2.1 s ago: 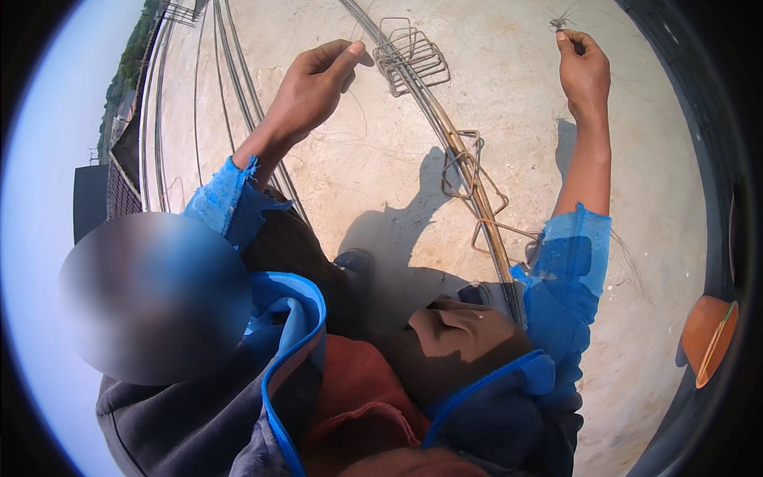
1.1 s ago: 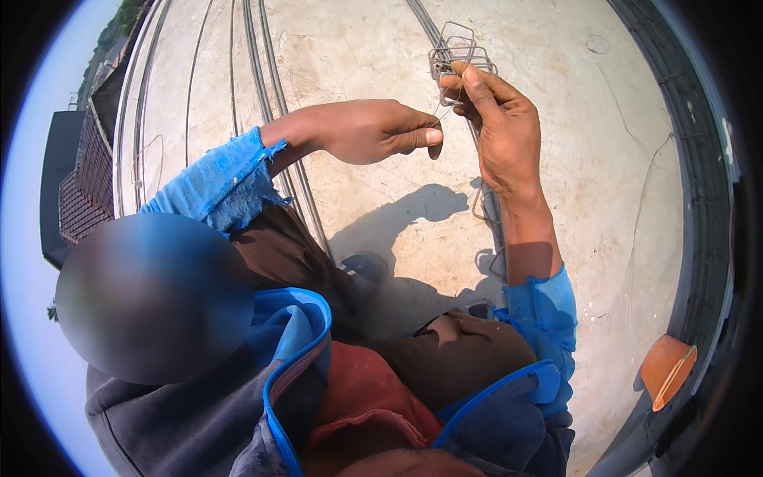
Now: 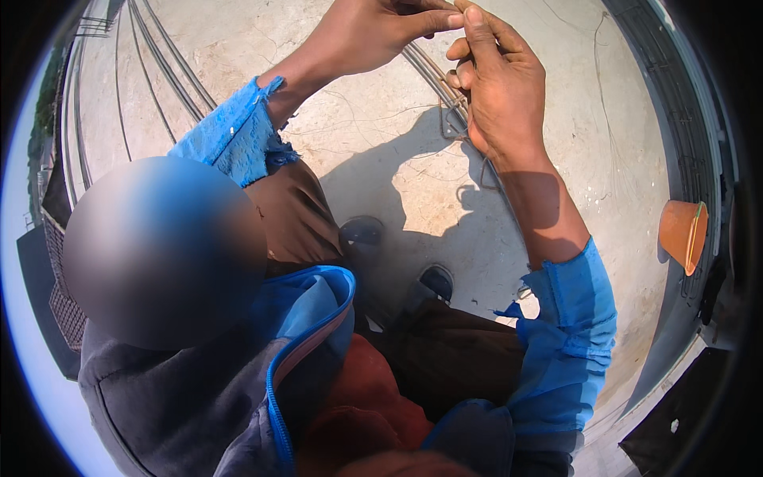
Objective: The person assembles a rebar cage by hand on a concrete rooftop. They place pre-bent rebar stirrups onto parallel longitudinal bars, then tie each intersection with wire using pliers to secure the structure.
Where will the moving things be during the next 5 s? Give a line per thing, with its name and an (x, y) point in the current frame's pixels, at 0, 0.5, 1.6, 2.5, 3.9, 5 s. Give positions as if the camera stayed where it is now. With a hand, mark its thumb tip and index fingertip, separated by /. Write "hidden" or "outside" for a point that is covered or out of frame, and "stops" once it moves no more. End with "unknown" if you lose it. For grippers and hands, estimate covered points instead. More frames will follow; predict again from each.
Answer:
thin tie wire: (463, 26) (447, 115) hidden (459, 118) (399, 56) outside
left hand: (447, 25)/(449, 25) outside (359, 183)/(355, 170) (470, 95)/(464, 95) outside (604, 18)/(576, 12)
right hand: (474, 17)/(457, 13) outside unknown

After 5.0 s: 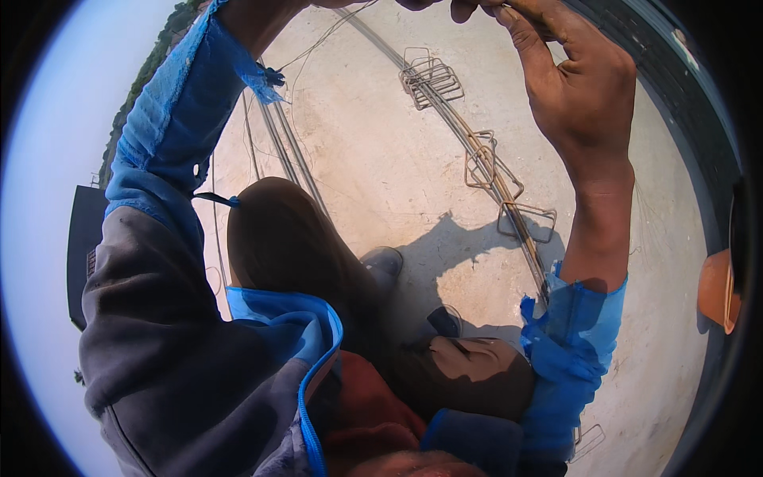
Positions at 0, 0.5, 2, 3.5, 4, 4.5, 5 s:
thin tie wire: (316, 45) (379, 131) (428, 182) (530, 139) (454, 150) (433, 216) (523, 246)
left hand: outside/(477, 11) (500, 141)/(482, 143) (418, 51)/(398, 45) (325, 24)/(300, 22) (289, 35)/(267, 34) (291, 107)/(298, 95) (494, 233)/(487, 245)
right hand: (501, 15)/outside (534, 156)/(536, 136) (517, 259)/(512, 263) (618, 291)/(604, 291) (587, 276)/(581, 280) (528, 287)/(526, 286) (555, 279)/(553, 282)

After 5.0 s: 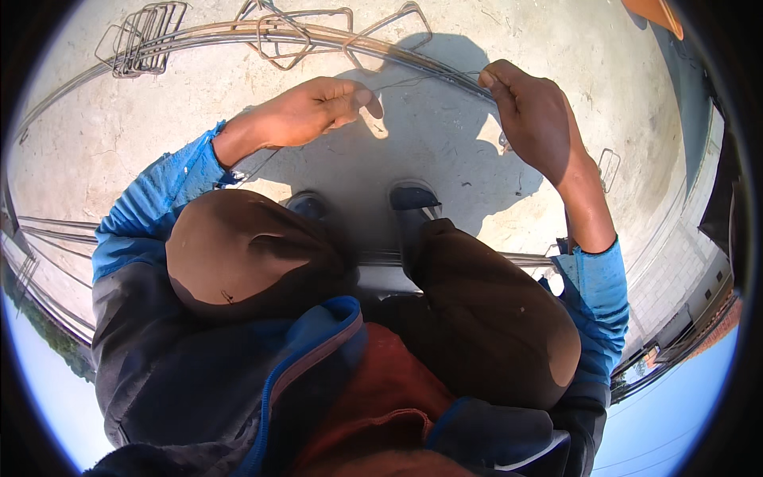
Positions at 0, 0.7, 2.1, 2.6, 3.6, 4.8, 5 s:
thin tie wire: (411, 81) (377, 91) (404, 234) (417, 281) hidden (28, 255) (17, 250)
left hand: (364, 101)/(367, 111) (285, 126)/(291, 117) (390, 257)/(377, 245) (359, 368)/(330, 331) unknown
right hand: (486, 90)/(483, 92) (479, 100)/(459, 111) (433, 219)/(428, 212) (502, 237)/(491, 245) unknown

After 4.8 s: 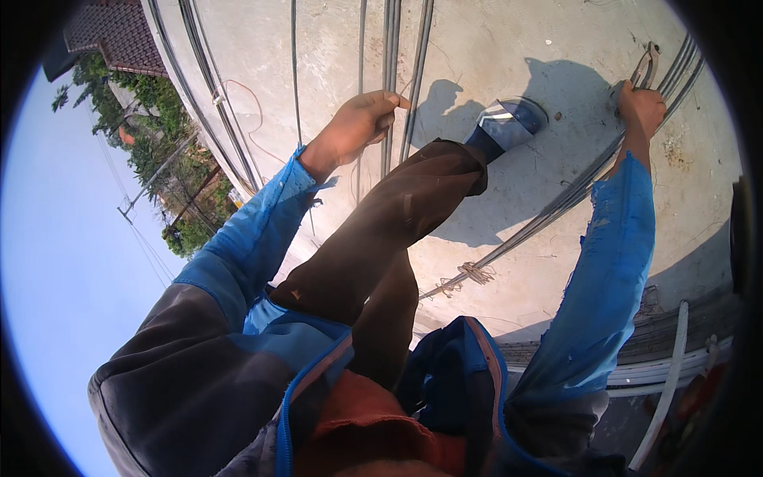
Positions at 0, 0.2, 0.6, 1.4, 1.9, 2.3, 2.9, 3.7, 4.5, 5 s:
thin tie wire: (405, 93) (434, 116) (473, 307) (417, 364) (408, 372) (403, 376) (388, 340) hidden hidden hidden
steel pliers with dark handles: (644, 74) (604, 100) (492, 306) (396, 352) (385, 308) (369, 303) (390, 302) (412, 299) (410, 296) (409, 303)
bundle of long hooked rebar rods: (560, 205) (560, 205) (560, 205) (560, 205) (560, 205) (560, 205) (560, 205) (423, 294) stops
left hand: (395, 100)/(408, 110) (416, 123)/(428, 134) (457, 318)/(450, 299) (396, 370)/(396, 363) (406, 374)/(404, 370) (403, 375)/(400, 374) (387, 340)/(385, 340) (421, 293)/(424, 294) (427, 299)/(431, 297) (425, 301)/(429, 299)
right hand: (628, 78)/(652, 97) (589, 110)/(593, 113) (455, 323)/(480, 309) (378, 353)/(391, 350) (379, 312)/(380, 304) (367, 303)/(369, 302) (375, 334)/(375, 330) (415, 300)/(415, 298) (412, 296)/(414, 298) (409, 301)/(412, 301)

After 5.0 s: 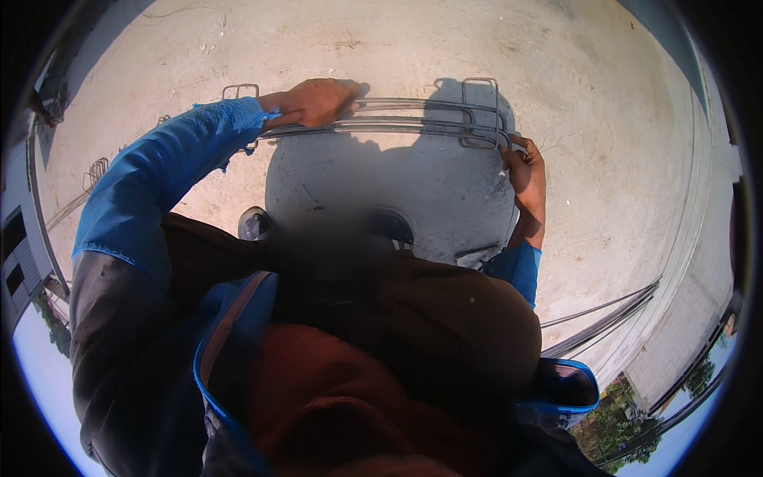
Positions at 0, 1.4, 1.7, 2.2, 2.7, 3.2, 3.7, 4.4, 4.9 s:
steel pliers with dark handles: (517, 148) hidden hidden (509, 135) (504, 134) hidden hidden (508, 136) (509, 176)
bundle of long hooked rebar rods: (370, 114) (216, 143) (229, 138) (281, 124) (267, 126) (243, 136) (241, 146) (295, 148) (318, 131)
rectangular rebar stirrup: (480, 113) (482, 114) (472, 115) (477, 111) (474, 112) (473, 119) (483, 124) (472, 123) (487, 137)
left hand: (360, 105)/(348, 97) (188, 151)/(179, 146) (202, 147)/(195, 135) (193, 141)/(188, 130) (205, 152)/(193, 142) (202, 141)/(198, 149) (223, 162)/(207, 171) (206, 170)/(190, 149) (246, 123)/(247, 109)
right hand: (503, 150)/(506, 138) (500, 123)/(504, 143) (508, 117)/(501, 138) (498, 129)/(504, 118) (489, 131)/(506, 125) (497, 136)/(502, 148) (504, 143)/(508, 156) (488, 132)/(491, 131) (492, 171)/(492, 166)

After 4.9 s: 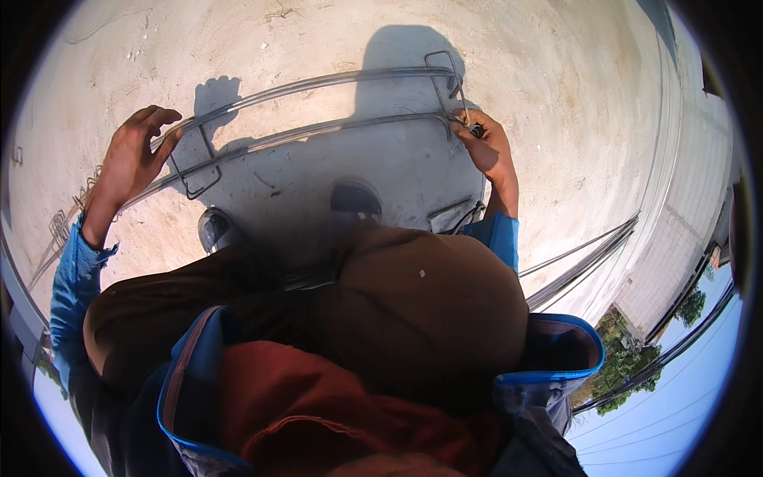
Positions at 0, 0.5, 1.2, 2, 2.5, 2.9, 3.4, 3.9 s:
thin tie wire: hidden hidden hidden (495, 98) (498, 89) (501, 87) (509, 92) (504, 83)
steel pliers with dark handles: (475, 130) (474, 172) (470, 231) stops
bundle of long hooked rebar rods: (256, 119) (253, 118) (239, 122) (248, 123) (254, 125) (256, 123) (223, 135) (203, 139)
rectangular rebar stirrup: (446, 93) (436, 95) (399, 94) (401, 103) (404, 102) (412, 91) (392, 95) (308, 100)
left hand: (177, 133)/(175, 118) (332, 128)/(336, 114) (339, 119)/(338, 106) (418, 101)/(412, 98) (412, 145)/(399, 125) (430, 131)/(414, 124) (405, 119)/(391, 120) (311, 128)/(311, 127)
right hand: (454, 126)/(454, 120) (447, 139)/(457, 125) (416, 137)/(431, 124) (453, 110)/(436, 126) (456, 100)/(440, 113) (459, 97)/(443, 113) (462, 98)/(444, 113) (463, 89)/(446, 103)

